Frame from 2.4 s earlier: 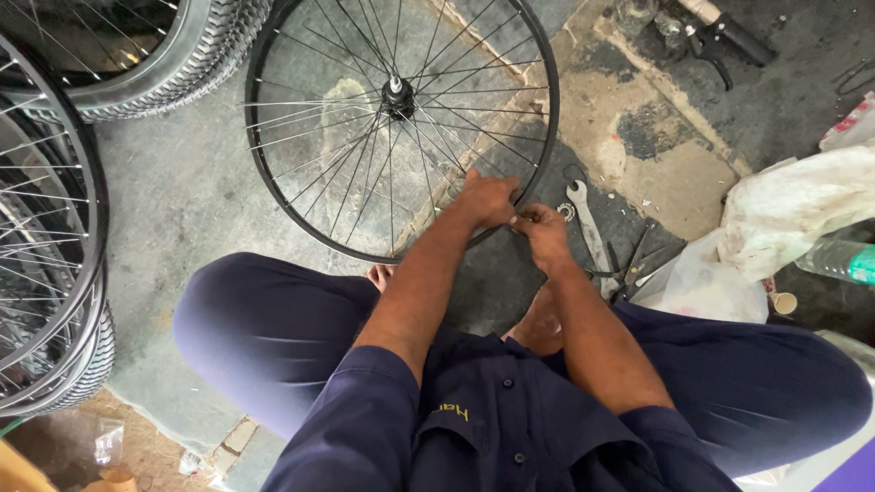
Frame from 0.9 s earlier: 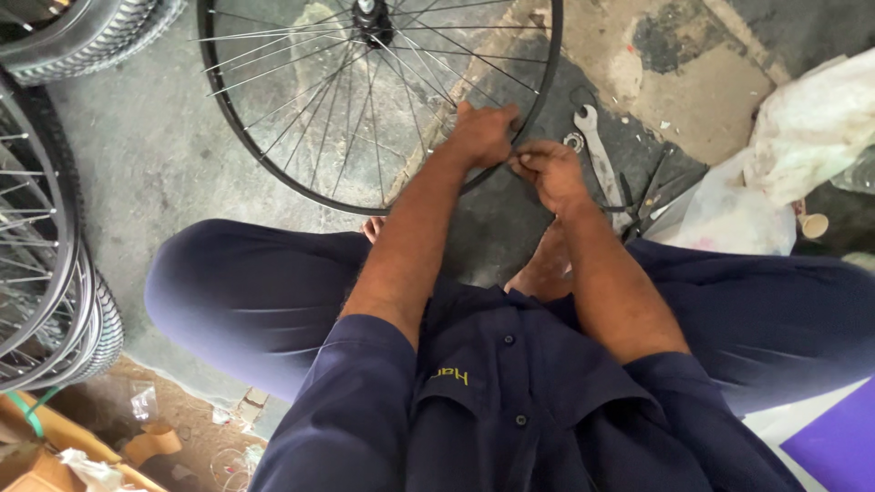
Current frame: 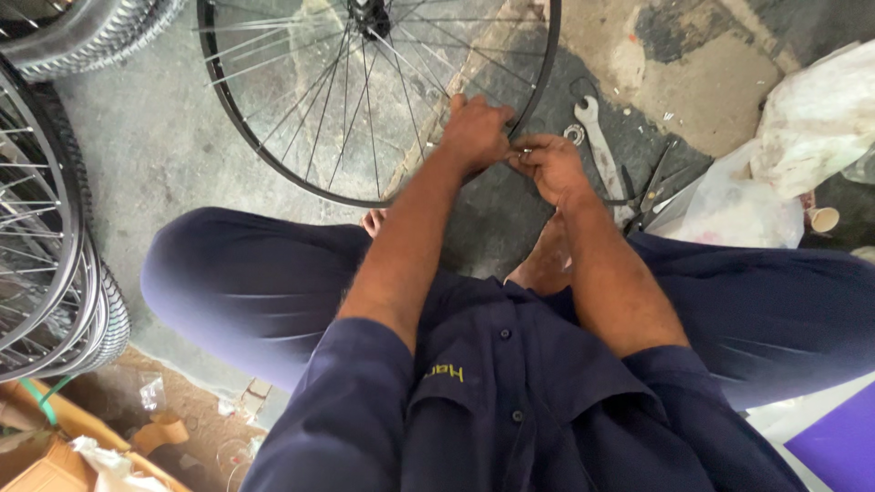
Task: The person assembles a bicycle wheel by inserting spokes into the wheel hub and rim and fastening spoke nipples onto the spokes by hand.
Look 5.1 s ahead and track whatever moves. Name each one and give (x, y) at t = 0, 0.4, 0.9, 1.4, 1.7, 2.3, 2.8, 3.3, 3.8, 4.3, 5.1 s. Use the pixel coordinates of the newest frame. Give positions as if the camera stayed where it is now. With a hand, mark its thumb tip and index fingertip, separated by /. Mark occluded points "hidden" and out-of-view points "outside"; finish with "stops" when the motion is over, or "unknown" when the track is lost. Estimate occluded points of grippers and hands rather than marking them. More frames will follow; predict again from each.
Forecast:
black spoked bicycle wheel without tire: (372, 22) (375, 18) (380, 21) (361, 40) (354, 48) (349, 52) (352, 51) (353, 40) (354, 32) (355, 14) (353, 11)
left hand: (502, 140)/(505, 116) (485, 122)/(462, 112) (467, 132)/(453, 130) (482, 126)/(470, 128) (484, 116)/(473, 118) (483, 114)/(472, 115) (484, 113)/(473, 114) (485, 114)/(475, 116) (487, 122)/(474, 111) stops
right hand: (523, 155)/(515, 143) (519, 152)/(511, 140) (519, 151)/(516, 135) (518, 141)/(517, 143) (520, 144)/(515, 137) (501, 141)/(500, 135) stops

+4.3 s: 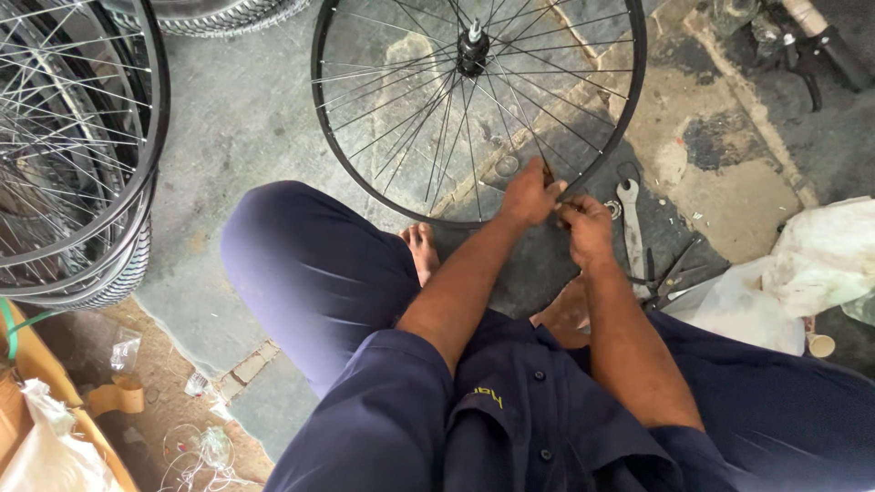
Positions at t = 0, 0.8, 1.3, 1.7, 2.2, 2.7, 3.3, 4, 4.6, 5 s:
left hand: (561, 184)/(544, 174) (561, 184)/(544, 172) (562, 184)/(545, 175) (550, 168)/(533, 156) (444, 80)/(442, 72) (446, 99)/(447, 87) (453, 104)/(452, 107) (443, 111)/(435, 93) (440, 112)/(444, 90) (535, 155)/(532, 152)
right hand: (557, 205)/(560, 202) (557, 206)/(558, 201) (558, 204)/(559, 201) (580, 184)/(569, 197) (564, 187)/(568, 203) (563, 189)/(566, 203) (560, 187)/(566, 203) (558, 185)/(567, 204) (556, 186)/(570, 206) (551, 184)/(563, 202)

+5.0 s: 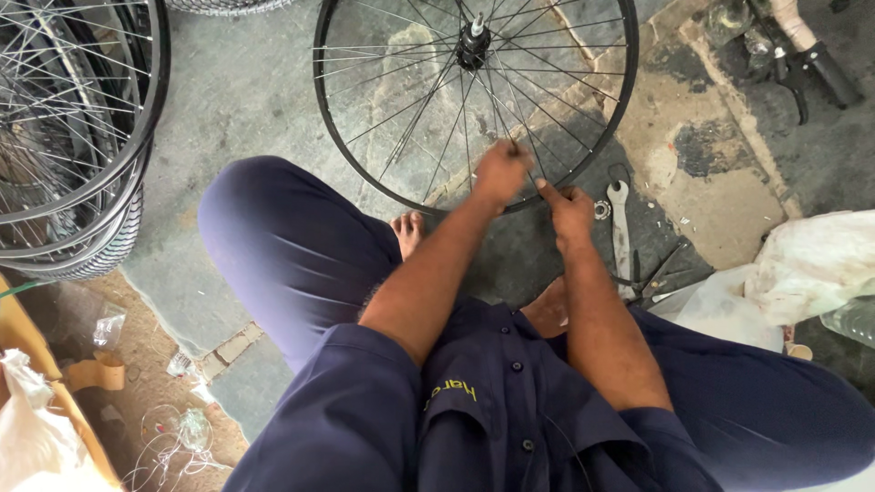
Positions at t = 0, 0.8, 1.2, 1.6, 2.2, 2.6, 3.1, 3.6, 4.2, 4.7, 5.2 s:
black spoked bicycle wheel without tire: (473, 52) (463, 68) (453, 79) (453, 79) (457, 75) (463, 55) (459, 55) stops
left hand: (527, 151)/(524, 149) (549, 174)/(536, 174) (548, 167)/(533, 168) (547, 168)/(532, 170) (547, 172)/(533, 169) (545, 194)/(555, 175) (542, 199)/(556, 171) (539, 196)/(553, 171) (541, 210)/(553, 169) (538, 192)/(551, 170) (535, 176)/(543, 163)
right hand: (541, 182)/(553, 201) (586, 206)/(587, 199) (565, 200)/(566, 196) (554, 195)/(558, 191) (555, 197)/(565, 194) (549, 204)/(552, 199) (546, 199)/(548, 194) (544, 201)/(548, 199) (557, 202)/(549, 195) (554, 194)/(548, 193) (549, 191)/(545, 189)

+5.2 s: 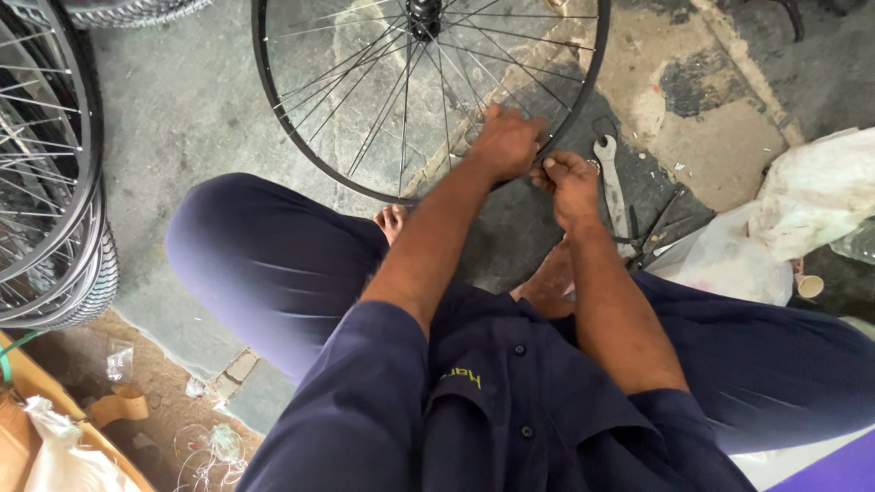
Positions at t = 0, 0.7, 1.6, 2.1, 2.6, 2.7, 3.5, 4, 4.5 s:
black spoked bicycle wheel without tire: (427, 23) (437, 25) (448, 27) (444, 38) (428, 56) (434, 57) (434, 52) stops
left hand: (532, 146)/(538, 130) (520, 136)/(502, 118) (528, 148)/(509, 147) (528, 155)/(515, 157) (536, 144)/(527, 141) stops
right hand: (548, 159)/(543, 157) (552, 154)/(548, 150) (561, 153)/(557, 151) (564, 170)/(564, 178) (543, 172)/(546, 169) stops

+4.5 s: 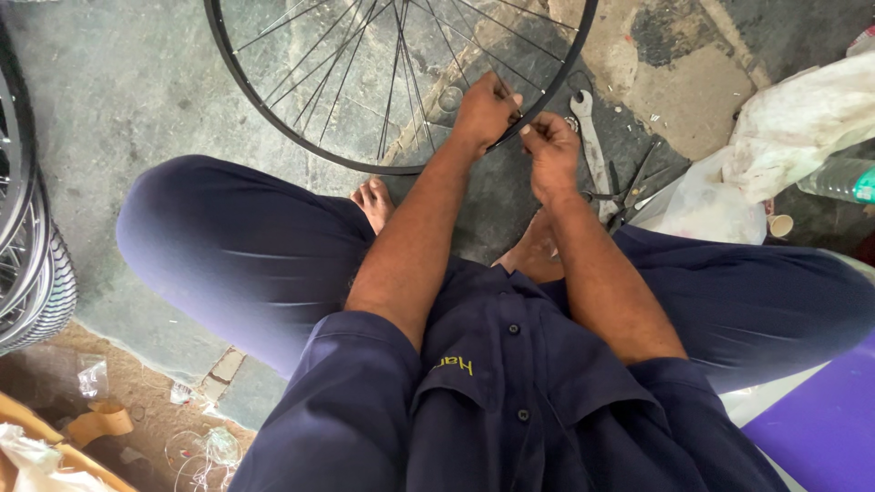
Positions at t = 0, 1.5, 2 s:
black spoked bicycle wheel without tire: (396, 3) outside outside
left hand: (519, 99)/(509, 98) (523, 112)/(508, 102) (525, 103)/(513, 78)
right hand: (523, 127)/(527, 121) (523, 130)/(531, 121) (541, 120)/(544, 115)

